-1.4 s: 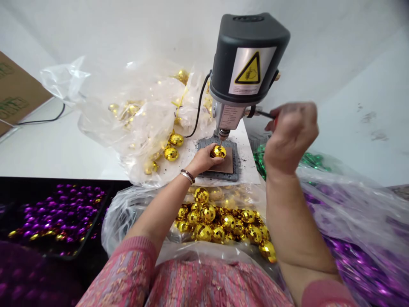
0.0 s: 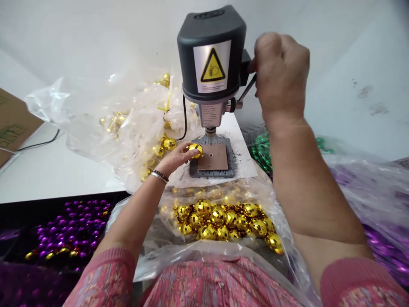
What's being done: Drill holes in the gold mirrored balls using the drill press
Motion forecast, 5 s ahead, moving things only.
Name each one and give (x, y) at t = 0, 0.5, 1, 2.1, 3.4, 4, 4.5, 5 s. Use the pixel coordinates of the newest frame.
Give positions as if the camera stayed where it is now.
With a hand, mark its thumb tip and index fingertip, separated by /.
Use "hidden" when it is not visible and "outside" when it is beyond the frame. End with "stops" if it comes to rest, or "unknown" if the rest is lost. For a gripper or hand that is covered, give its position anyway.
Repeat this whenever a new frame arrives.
drill press feed lever: (249, 86) hidden hidden (245, 121) (246, 103) hidden hidden (249, 83)
gold mirrored ball: (196, 151) (206, 149) (212, 151) (212, 151) hidden hidden hidden hidden
gold mirrored ball: (169, 144) (169, 144) (169, 144) (169, 144) (176, 143) (205, 148) (209, 150) (213, 151)
left hand: (199, 150)/(197, 147) (210, 153)/(207, 144) (215, 158)/(213, 143) (215, 160)/(214, 146) (180, 149)/(178, 142) (207, 148)/(207, 144) (212, 156)/(210, 145) (214, 159)/(211, 143)

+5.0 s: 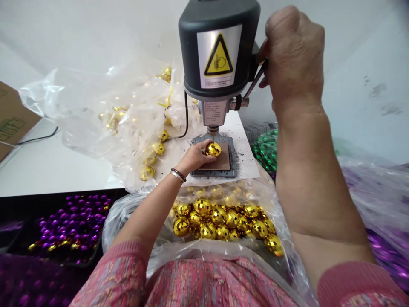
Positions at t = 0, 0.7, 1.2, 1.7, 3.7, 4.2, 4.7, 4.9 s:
drill press feed lever: (257, 78) (255, 115) (248, 120) (257, 93) (258, 78) (257, 77) (255, 76) (257, 81)
gold mirrored ball: (214, 150) (213, 150) (211, 150) (199, 160) hidden hidden hidden hidden
gold mirrored ball: hidden hidden hidden hidden (198, 150) (206, 148) (213, 149) (214, 150)
left hand: (215, 158)/(213, 141) (216, 159)/(213, 142) (217, 159)/(215, 144) (209, 168)/(207, 157) (201, 150)/(199, 142) (211, 152)/(207, 143) (215, 158)/(214, 141) (216, 159)/(213, 141)
right hand: (274, 18)/(269, 44) (256, 119)/(247, 126) (250, 133)/(241, 136) (282, 45)/(259, 78) (286, 14)/(262, 57) unknown

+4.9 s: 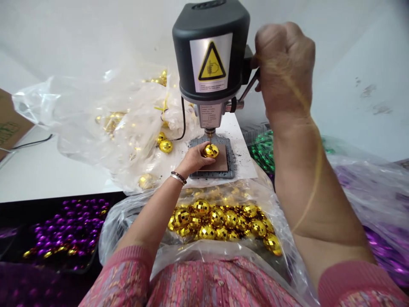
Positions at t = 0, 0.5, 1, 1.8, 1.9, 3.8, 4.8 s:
drill press feed lever: (251, 84) (248, 118) (245, 122) (250, 102) (249, 104) (251, 85) (246, 82)
gold mirrored ball: (212, 152) (212, 152) (212, 152) (189, 185) (180, 222) hidden hidden
gold mirrored ball: (146, 181) (146, 181) (146, 181) hidden hidden (197, 150) (203, 150)
left hand: (214, 161)/(211, 143) (214, 161)/(211, 143) (214, 161)/(213, 145) (186, 197)/(193, 181) (172, 200)/(183, 184) (203, 156)/(196, 143) (206, 153)/(202, 139)
right hand: (266, 24)/(263, 56) (253, 122)/(246, 126) (250, 130)/(240, 131) (273, 79)/(257, 96) (275, 80)/(258, 96) (272, 26)/(254, 66) outside/(242, 40)

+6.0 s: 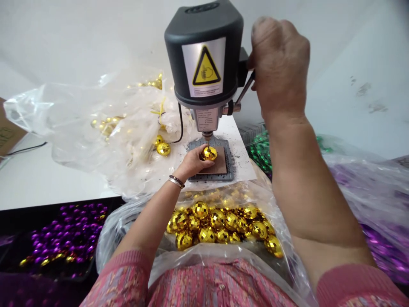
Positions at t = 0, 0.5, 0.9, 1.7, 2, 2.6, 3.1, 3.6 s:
drill press feed lever: (247, 85) (245, 120) (243, 124) (247, 102) (246, 104) (248, 90) (246, 83) (247, 97)
gold mirrored ball: (210, 153) (210, 154) (210, 154) (226, 210) hidden hidden hidden hidden
gold mirrored ball: (163, 148) (163, 148) (163, 148) (163, 148) (162, 146) (195, 152) (206, 152) (210, 154)
left hand: (213, 163)/(210, 146) (213, 163)/(212, 147) (214, 164)/(213, 148) (218, 188)/(221, 162) (166, 144)/(161, 145) (200, 150)/(199, 151) (211, 158)/(207, 146) (213, 162)/(208, 146)
right hand: (263, 19)/(256, 54) (252, 123)/(249, 132) (248, 133)/(244, 133) (273, 58)/(259, 92) (274, 66)/(260, 95) (267, 34)/(259, 66) (269, 24)/(253, 43) (259, 56)/(268, 76)

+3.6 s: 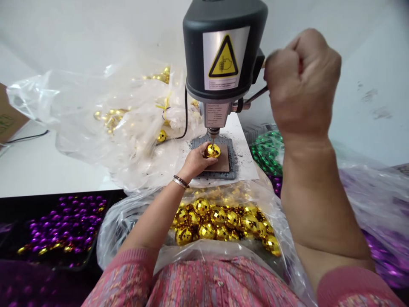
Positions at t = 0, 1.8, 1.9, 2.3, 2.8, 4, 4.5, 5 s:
drill press feed lever: (259, 93) hidden hidden (259, 93) (259, 96) (257, 78) hidden hidden
gold mirrored ball: (161, 136) (161, 136) (161, 136) (162, 134) (169, 142) (196, 148) (207, 149) (213, 151)
left hand: (215, 160)/(211, 143) (214, 172)/(218, 157) (176, 144)/(180, 138) (165, 143)/(162, 131) (172, 140)/(171, 140) (195, 143)/(196, 137) (210, 157)/(207, 144) (216, 160)/(215, 148)

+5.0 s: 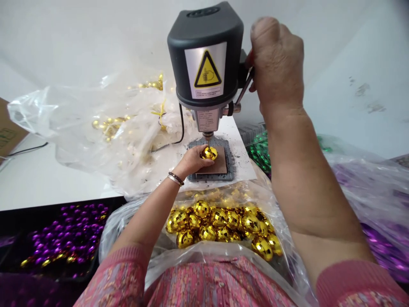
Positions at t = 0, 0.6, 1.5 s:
drill press feed lever: hidden (245, 121) (245, 109)

